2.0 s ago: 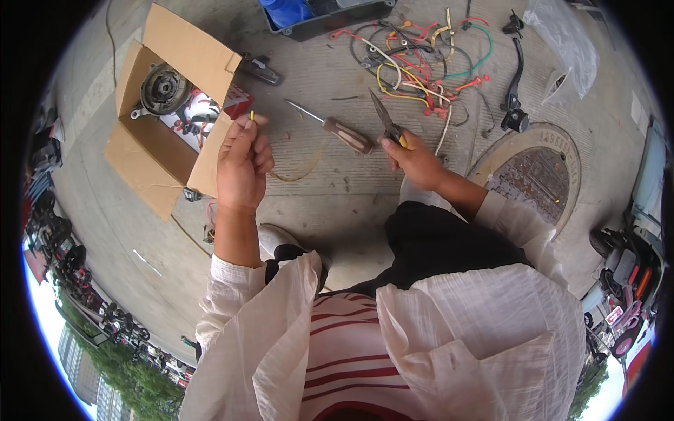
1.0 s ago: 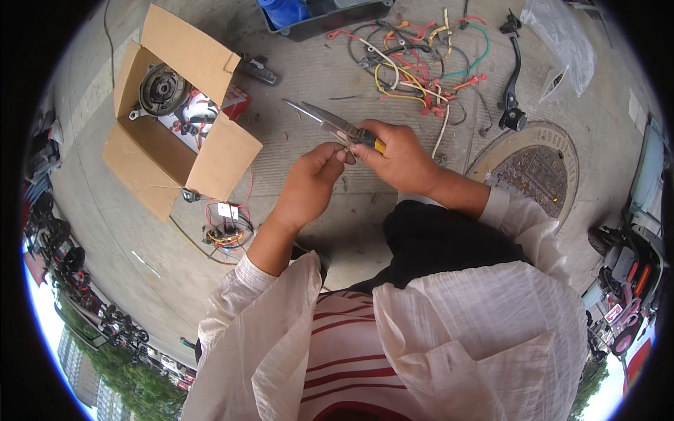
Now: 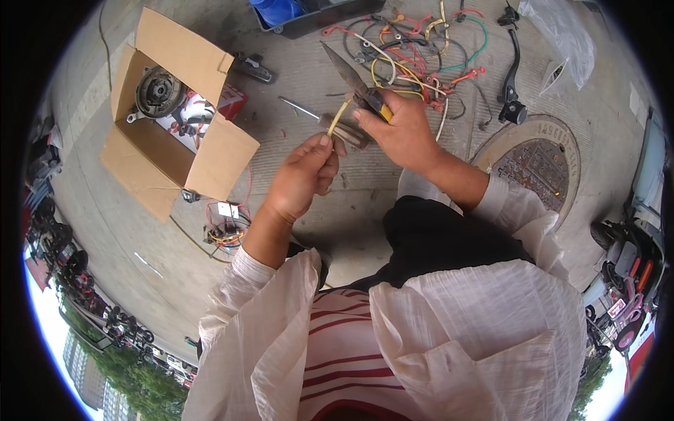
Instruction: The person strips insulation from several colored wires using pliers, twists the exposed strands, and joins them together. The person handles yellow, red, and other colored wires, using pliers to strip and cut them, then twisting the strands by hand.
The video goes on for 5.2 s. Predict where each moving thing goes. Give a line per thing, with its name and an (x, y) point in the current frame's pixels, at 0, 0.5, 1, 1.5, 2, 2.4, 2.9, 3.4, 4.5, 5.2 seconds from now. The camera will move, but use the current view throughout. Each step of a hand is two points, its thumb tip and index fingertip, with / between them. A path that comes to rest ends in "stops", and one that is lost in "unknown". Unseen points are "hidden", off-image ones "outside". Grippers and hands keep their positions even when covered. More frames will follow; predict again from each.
yellow-handled needle-nose pliers: (369, 96) (352, 119) (363, 133) (360, 137) (363, 130) (356, 140) (347, 152) (349, 173) (349, 175) (353, 168)
short yellow wire: (333, 126) (330, 130) (281, 177) (321, 156) (274, 108) (290, 124) (322, 165) (322, 213) (328, 209) (304, 199)
left hand: (325, 135)/(340, 154) (325, 131)/(337, 153) (230, 126)/(236, 144) (313, 141)/(301, 118) (313, 147)/(318, 141) (294, 139)/(303, 136) (319, 146)/(326, 153) (328, 171)/(335, 180) (330, 168)/(337, 177) (300, 156)/(308, 162)
right hand: (356, 113)/(361, 102) (348, 134)/(348, 119) (354, 162)/(347, 154) (350, 154)/(350, 143) (360, 154)/(368, 146) (365, 158)/(351, 144) (361, 172)/(354, 163) (346, 188)/(365, 188) (352, 190)/(360, 186) (354, 184)/(358, 172)

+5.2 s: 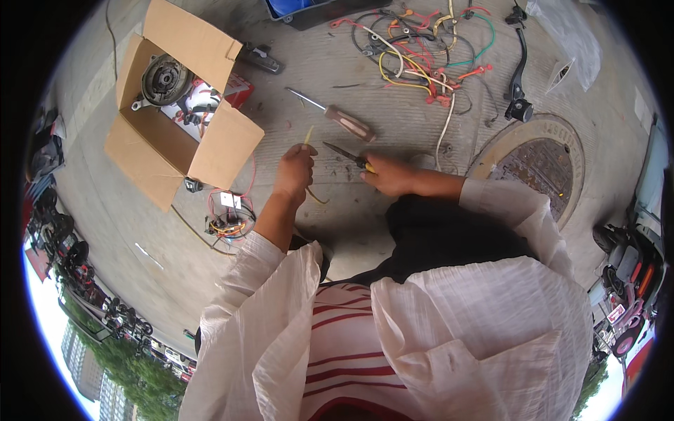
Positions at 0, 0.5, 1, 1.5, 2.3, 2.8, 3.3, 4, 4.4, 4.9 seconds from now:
yellow-handled needle-nose pliers: (359, 161) (382, 148) stops
short yellow wire: (309, 189) (295, 164) (299, 159) (340, 173) (342, 136) (368, 112) (387, 82) (380, 69) (387, 67) (386, 87)
left hand: (306, 147)/(315, 153) (267, 115)/(276, 118) (267, 109)/(279, 111) (324, 130)/(341, 144) (334, 139)/(348, 143) (341, 146)/(349, 163) (344, 136)/(358, 133) (349, 148)/(360, 134) (344, 154)/(359, 139) (343, 163)/(356, 148)
right hand: (360, 177)/(365, 165) (358, 172)/(355, 165) (362, 175)/(358, 172) (354, 138)/(337, 126) (351, 130)/(344, 128) (416, 51)/(403, 56) (370, 95)/(358, 108) (362, 105)/(349, 116) (360, 113)/(348, 125) (369, 107)/(357, 115)

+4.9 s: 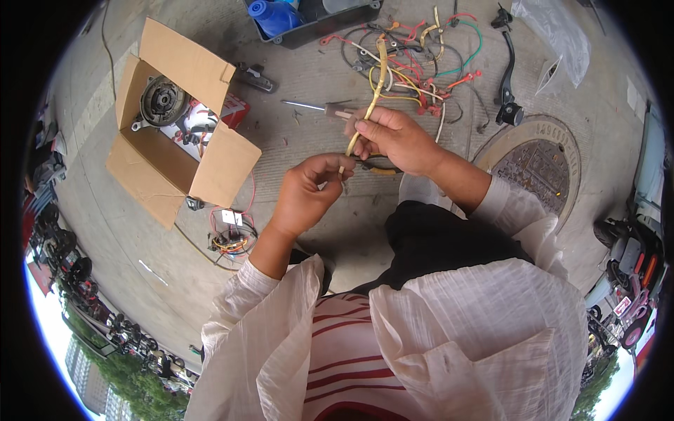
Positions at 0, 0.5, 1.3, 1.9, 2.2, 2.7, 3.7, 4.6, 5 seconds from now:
short yellow wire: (374, 102) (374, 103) (349, 165) (377, 196) (381, 196) (337, 141) (349, 113) (342, 132) (333, 178)
left hand: (337, 179)/(348, 164) (337, 179)/(350, 165) (336, 144)/(347, 124) (324, 133)/(341, 136) (351, 139)/(361, 142) (331, 145)/(333, 140) (326, 151)/(329, 155) (239, 242)/(235, 240) (330, 183)/(341, 185)
right hand: (359, 124)/(348, 131) (360, 123)/(348, 132) (344, 178)/(341, 189) (346, 143)/(343, 158) (346, 147)/(336, 148) (359, 138)/(357, 125) (384, 95)/(378, 85) (381, 115)/(376, 127) (343, 175)/(345, 173)

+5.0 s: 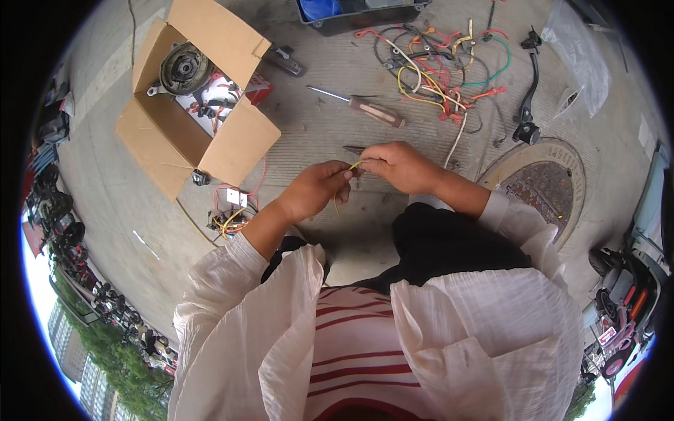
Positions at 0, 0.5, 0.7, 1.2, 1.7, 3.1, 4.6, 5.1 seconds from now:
yellow-handled needle-nose pliers: (358, 149) (382, 152) (384, 165) (368, 166) (368, 163) (368, 173) (371, 182) (370, 189)
short yellow wire: (351, 169) (320, 142) (320, 139) (344, 157) (343, 158) (335, 191) (327, 203) (338, 204)
left hand: (347, 174)/(357, 178) (312, 146)/(324, 153) (315, 145)/(325, 148) (338, 159)/(350, 161) (338, 163)/(350, 163) (344, 165)/(351, 167) (331, 165)/(338, 170) (351, 158)/(346, 151)
right hand: (362, 168)/(363, 166) (396, 167)/(393, 161) (388, 183)/(380, 180) (382, 191)/(365, 184) (369, 175)/(374, 171) (369, 190)/(368, 176) (383, 194)/(374, 181) (392, 193)/(377, 174)

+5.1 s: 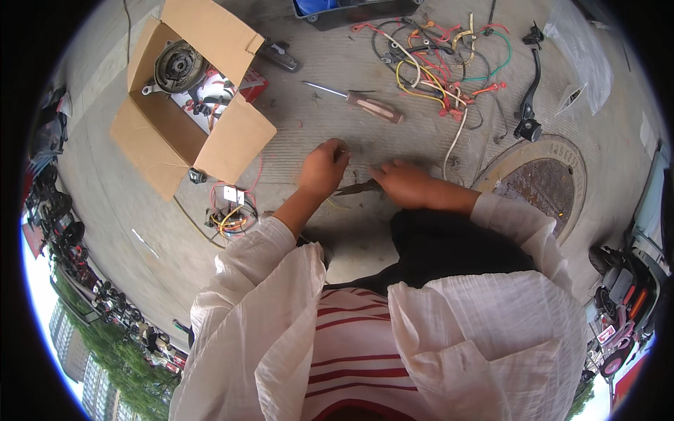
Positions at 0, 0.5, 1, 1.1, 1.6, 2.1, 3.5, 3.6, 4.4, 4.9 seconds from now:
yellow-handled needle-nose pliers: (368, 186) (382, 187) (384, 186) (385, 184) (389, 177) (372, 171) (383, 163) (383, 163) (378, 167) (380, 159)
short yellow wire: (335, 201) (316, 193) (321, 185) stops
red wire with cream sleeve and ring terminal: (401, 47) (401, 47) (401, 47) (401, 47) (401, 47) (401, 47) (416, 36) (412, 37) (315, 151) (311, 173)
left hand: (348, 154)/(343, 147) (321, 128)/(314, 123) (316, 109)/(308, 110) (320, 105)/(313, 105) (263, 185)/(257, 187) (218, 223)/(215, 225) (357, 185)/(359, 168) (358, 183)/(359, 168) (315, 86)/(333, 101) (314, 114)/(327, 122)
right hand: (390, 190)/(375, 171) (401, 188)/(392, 178) (403, 187)/(395, 178) (403, 186)/(395, 178) (408, 181)/(397, 174) (393, 178)/(385, 169) (434, 72)/(431, 43) (426, 66)/(422, 44) (390, 176)/(392, 160) (394, 168)/(395, 166)

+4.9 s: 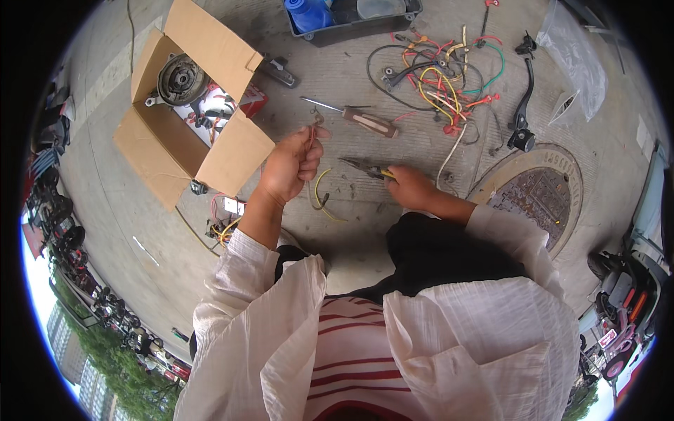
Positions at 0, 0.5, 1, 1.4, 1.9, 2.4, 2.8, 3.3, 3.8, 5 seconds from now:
yellow-handled needle-nose pliers: (376, 172) (361, 165) (364, 166) (380, 147) (384, 133) (379, 169) (372, 168) (375, 170) (383, 174) (375, 192)
red wire with cream sleeve and ring terminal: (309, 187) (305, 179) (320, 163) (334, 126) (327, 144) (314, 148) (347, 162) (349, 163) (352, 169) (327, 178)
left hand: (311, 130)/(322, 137) (311, 135)/(319, 138) (325, 141)/(329, 147) (343, 129)/(347, 131) (338, 137)/(341, 138) (320, 144)/(325, 150) (353, 160)/(357, 168) (352, 161)/(354, 167) (361, 171)/(360, 174) (300, 135)/(307, 135)
right hand: (390, 180)/(390, 179) (381, 191)/(360, 178) (381, 192)/(367, 184) (385, 170)/(382, 147) (389, 154)/(373, 121) (391, 189)/(373, 183) (385, 197)/(363, 184) (373, 189)/(378, 190) (375, 184)/(392, 195) (376, 212)/(376, 207)

